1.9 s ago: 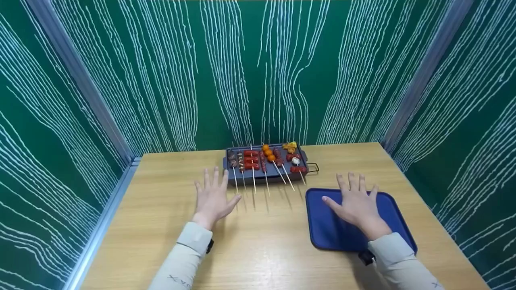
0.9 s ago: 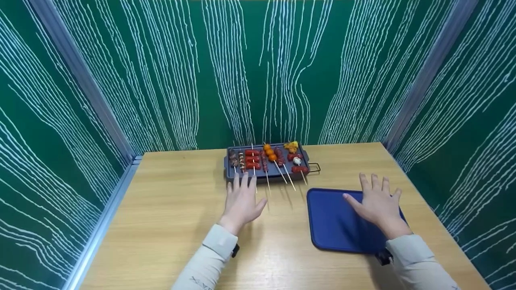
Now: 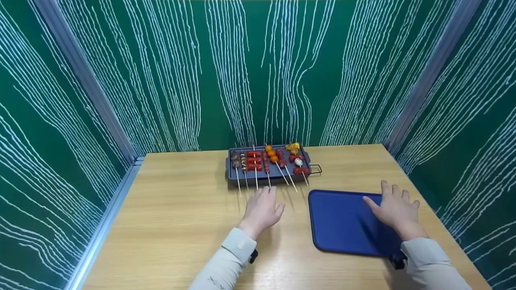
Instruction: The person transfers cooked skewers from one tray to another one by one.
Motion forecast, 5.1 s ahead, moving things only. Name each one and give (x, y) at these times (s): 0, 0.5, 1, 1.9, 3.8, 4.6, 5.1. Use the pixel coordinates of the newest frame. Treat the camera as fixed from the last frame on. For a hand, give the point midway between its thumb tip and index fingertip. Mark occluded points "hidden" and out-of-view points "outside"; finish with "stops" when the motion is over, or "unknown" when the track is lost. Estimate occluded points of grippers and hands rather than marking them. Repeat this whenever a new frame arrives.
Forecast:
blue plastic tray: (360, 222) (360, 222) (360, 222) (359, 222) (344, 223) (329, 224) (320, 225)
left hand: (290, 195) (301, 202) (311, 207) (324, 219) (306, 223) (290, 222) (281, 223)
right hand: (384, 187) (393, 194) (403, 203) (411, 210) unknown

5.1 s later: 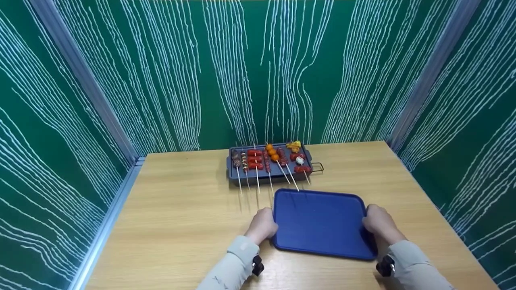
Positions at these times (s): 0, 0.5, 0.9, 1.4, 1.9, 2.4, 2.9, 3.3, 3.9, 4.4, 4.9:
blue plastic tray: (322, 223) (312, 224) (306, 224) (299, 225) (290, 226) (280, 229) (274, 232) stops
left hand: (283, 222) (274, 223) (267, 225) (261, 226) (252, 228) (241, 231) (237, 236) (236, 237) (236, 229) stops
right hand: (378, 215) (370, 216) (362, 216) (355, 216) (346, 216) (336, 218) (332, 219) (331, 220) (331, 205) (329, 188) (327, 176)

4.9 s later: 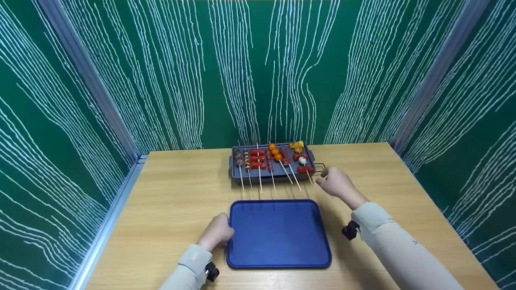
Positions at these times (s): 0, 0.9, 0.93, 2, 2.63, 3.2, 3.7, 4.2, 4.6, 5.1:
right hand: (330, 177) (323, 171) (323, 171) (318, 178) (315, 175) (314, 172) (315, 171) (316, 171) (319, 171) (322, 173)

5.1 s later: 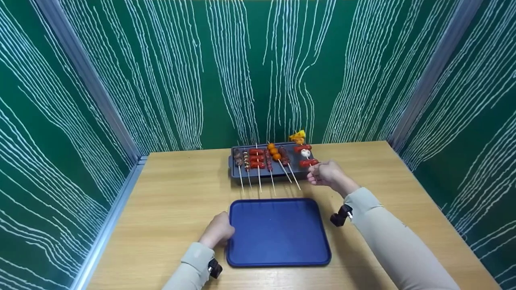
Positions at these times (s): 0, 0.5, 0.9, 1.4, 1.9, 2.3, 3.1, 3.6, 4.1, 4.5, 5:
mixed skewer with yellow, red and white pieces: (305, 151) (306, 156) (308, 161) (310, 168) (311, 175) (312, 183) (310, 199) (310, 210) (309, 216) (309, 219) (308, 222)
right hand: (321, 171) (324, 176) (326, 179) (329, 188) (330, 196) (330, 205) (329, 224) (328, 237) (326, 241) (327, 244) (329, 249)

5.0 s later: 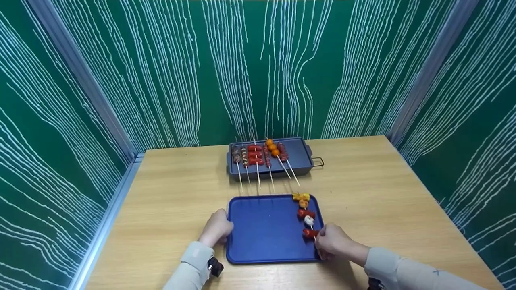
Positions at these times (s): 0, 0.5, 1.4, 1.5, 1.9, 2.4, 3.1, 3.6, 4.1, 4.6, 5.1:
right hand: (329, 244) (329, 242) (330, 212) (328, 205) (319, 179) (311, 165) (306, 161) (304, 166) (302, 172) stops

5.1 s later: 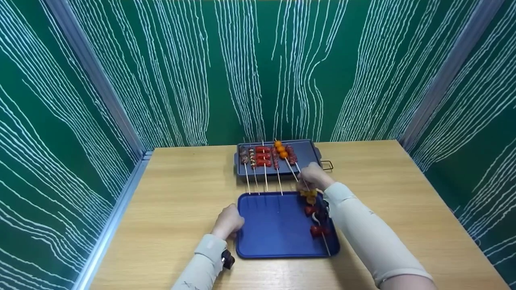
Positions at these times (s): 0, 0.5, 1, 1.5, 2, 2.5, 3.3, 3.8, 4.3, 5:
red meat skewer: (293, 159) (293, 157) (295, 153) (297, 150) (296, 149) (298, 150) (302, 156) (305, 160) (307, 165) (308, 175)
right hand: (310, 176) (311, 173) (313, 170) (315, 169) (315, 170) (317, 173) (322, 179) (325, 183) (327, 190) (332, 204)

